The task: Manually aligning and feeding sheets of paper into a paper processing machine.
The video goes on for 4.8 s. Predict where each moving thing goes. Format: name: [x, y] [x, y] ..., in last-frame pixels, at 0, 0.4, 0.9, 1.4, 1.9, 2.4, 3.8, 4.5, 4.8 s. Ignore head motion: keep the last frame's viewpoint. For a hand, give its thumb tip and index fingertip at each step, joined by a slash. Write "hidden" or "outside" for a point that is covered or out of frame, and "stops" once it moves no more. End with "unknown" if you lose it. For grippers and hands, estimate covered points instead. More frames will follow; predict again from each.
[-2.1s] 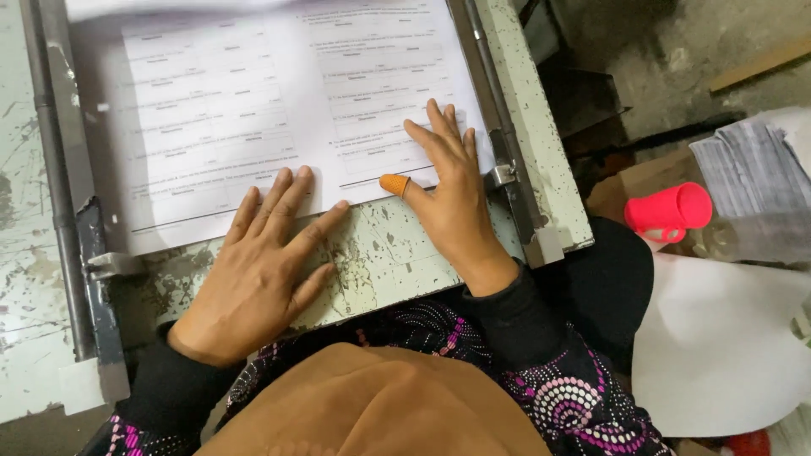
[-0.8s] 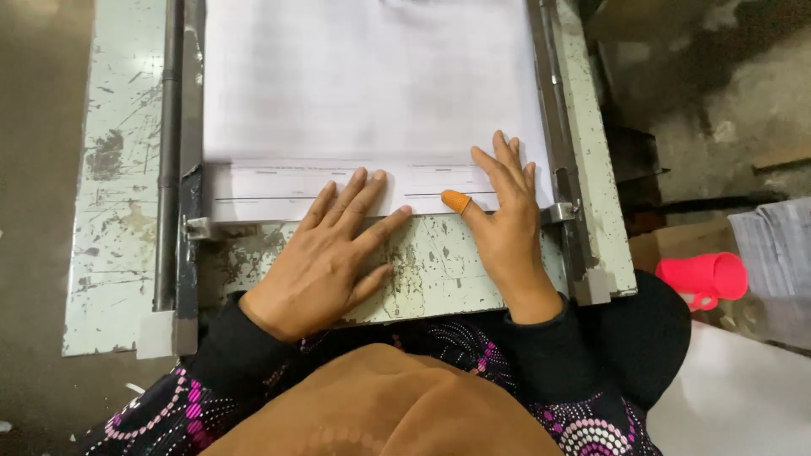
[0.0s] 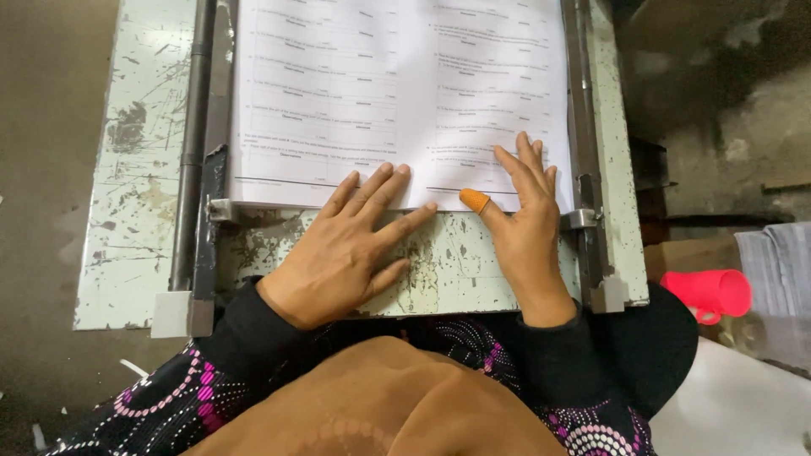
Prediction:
stack of printed white paper sheets: [405, 96] [409, 94] [412, 90] [403, 93] [401, 86] [402, 91] [419, 65] [400, 24] [412, 25]
left hand: [409, 263]/[436, 203] [409, 263]/[442, 213] [415, 263]/[436, 204] [412, 263]/[439, 208] [410, 263]/[440, 210] [411, 264]/[441, 205] [400, 296]/[428, 247] outside outside
right hand: [468, 196]/[496, 148] [465, 196]/[496, 147] [473, 198]/[505, 150] [467, 196]/[501, 146] [469, 197]/[501, 147] [468, 195]/[498, 146] [468, 228]/[440, 194] [453, 224]/[434, 185] [456, 219]/[437, 185]

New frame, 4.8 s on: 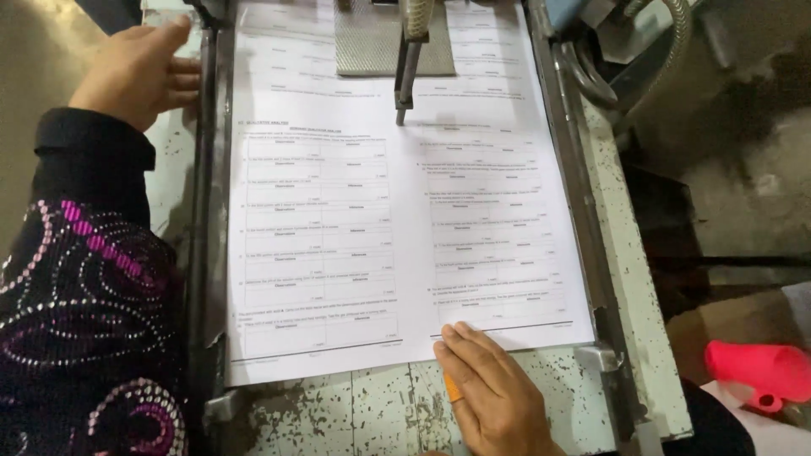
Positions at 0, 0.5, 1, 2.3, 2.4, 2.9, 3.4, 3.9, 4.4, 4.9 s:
stack of printed white paper sheets: [399, 180] [399, 187] [407, 189] [415, 252] [416, 240] [426, 251] [417, 256] [414, 257] [411, 267] [411, 270]
left hand: [187, 23]/[190, 42] [222, 68]/[204, 96] [205, 55]/[196, 79] outside/[447, 409] [413, 413]/[440, 370] [427, 417]/[445, 373] [425, 426]/[456, 385] [419, 421]/[449, 378] [423, 429]/[450, 382] [426, 434]/[451, 394]
right hand: [463, 375]/[438, 345] [453, 382]/[435, 352] [459, 381]/[438, 349] [458, 397]/[446, 375] [463, 395]/[447, 377] [476, 393]/[461, 370] [469, 363]/[522, 302] [473, 356]/[520, 297] [473, 351]/[517, 295] [477, 348]/[518, 295]

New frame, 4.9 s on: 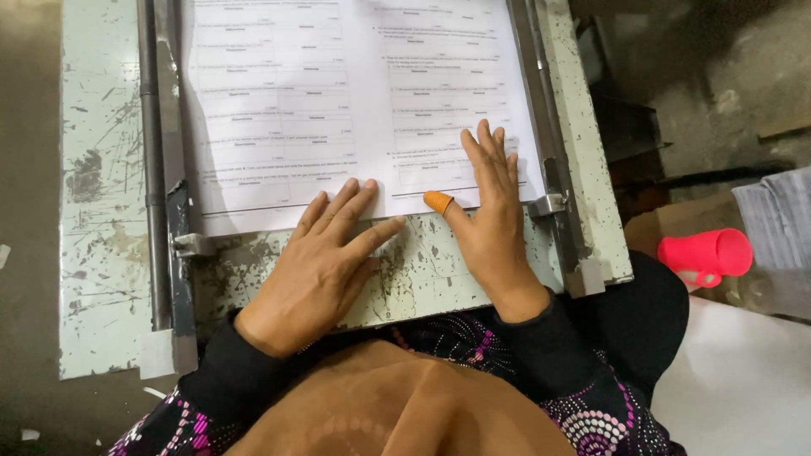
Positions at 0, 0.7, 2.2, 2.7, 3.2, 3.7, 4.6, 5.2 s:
right hand: [430, 195]/[464, 132] [431, 199]/[461, 137] [426, 200]/[458, 138] [429, 199]/[459, 138] [435, 195]/[459, 134] [412, 212]/[413, 176] [426, 192]/[418, 204] [420, 195]/[418, 204]

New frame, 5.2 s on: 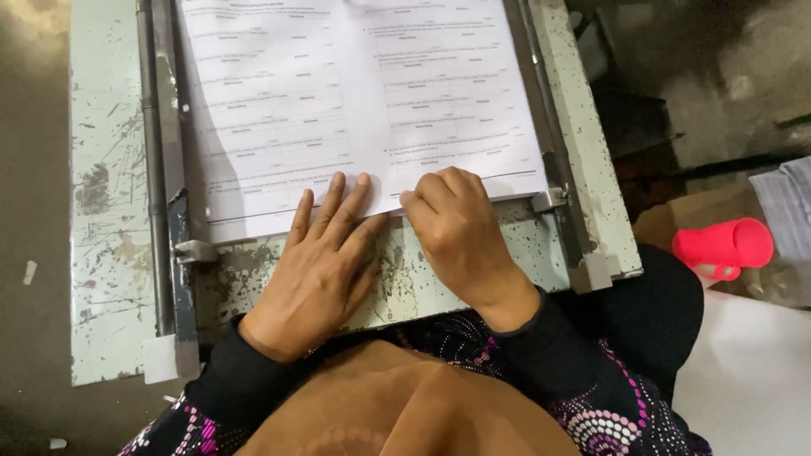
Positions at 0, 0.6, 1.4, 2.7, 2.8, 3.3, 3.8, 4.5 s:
stack of printed white paper sheets: [355, 104] [360, 103] [360, 118] [366, 114] [363, 114] [373, 112] [368, 111] [357, 104]
left hand: [377, 261]/[385, 214] [378, 263]/[388, 219] [169, 79]/[153, 93] [170, 82]/[146, 103] [172, 85]/[141, 104] [385, 297]/[379, 255] [390, 252]/[403, 220] [385, 258]/[406, 219]
right hand: [412, 193]/[410, 203] [421, 197]/[410, 200] [446, 210]/[433, 233] [440, 206]/[427, 228] [441, 208]/[428, 228] [430, 209]/[399, 200] [418, 210]/[396, 210] [442, 205]/[468, 150]

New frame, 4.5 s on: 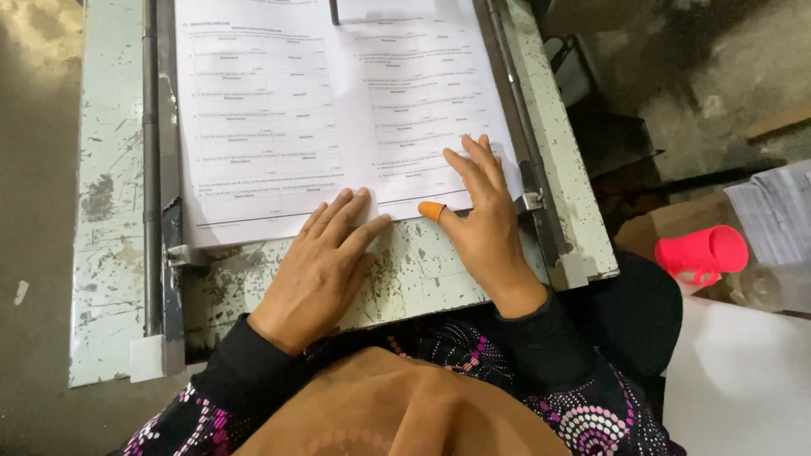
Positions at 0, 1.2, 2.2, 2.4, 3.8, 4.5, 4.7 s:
right hand: [423, 205]/[446, 154] [415, 203]/[439, 147] [414, 202]/[437, 148] [413, 201]/[435, 147] [411, 201]/[432, 150] stops

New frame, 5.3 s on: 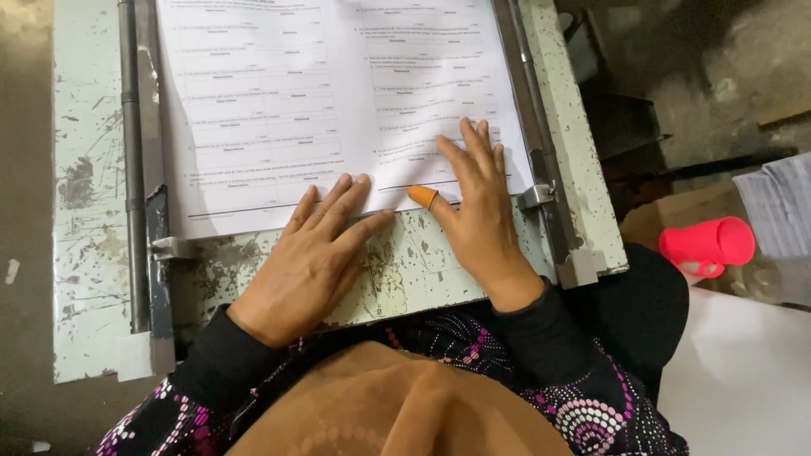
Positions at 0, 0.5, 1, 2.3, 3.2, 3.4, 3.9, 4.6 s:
left hand: [367, 249]/[390, 210] [363, 245]/[394, 215] [358, 249]/[389, 211] [368, 254]/[396, 215] [361, 255]/[395, 214] [362, 255]/[396, 214] [355, 262]/[396, 214] [368, 258]/[399, 213]
right hand: [412, 191]/[437, 135] [419, 193]/[443, 130] [419, 190]/[441, 132] [422, 195]/[451, 133] stops

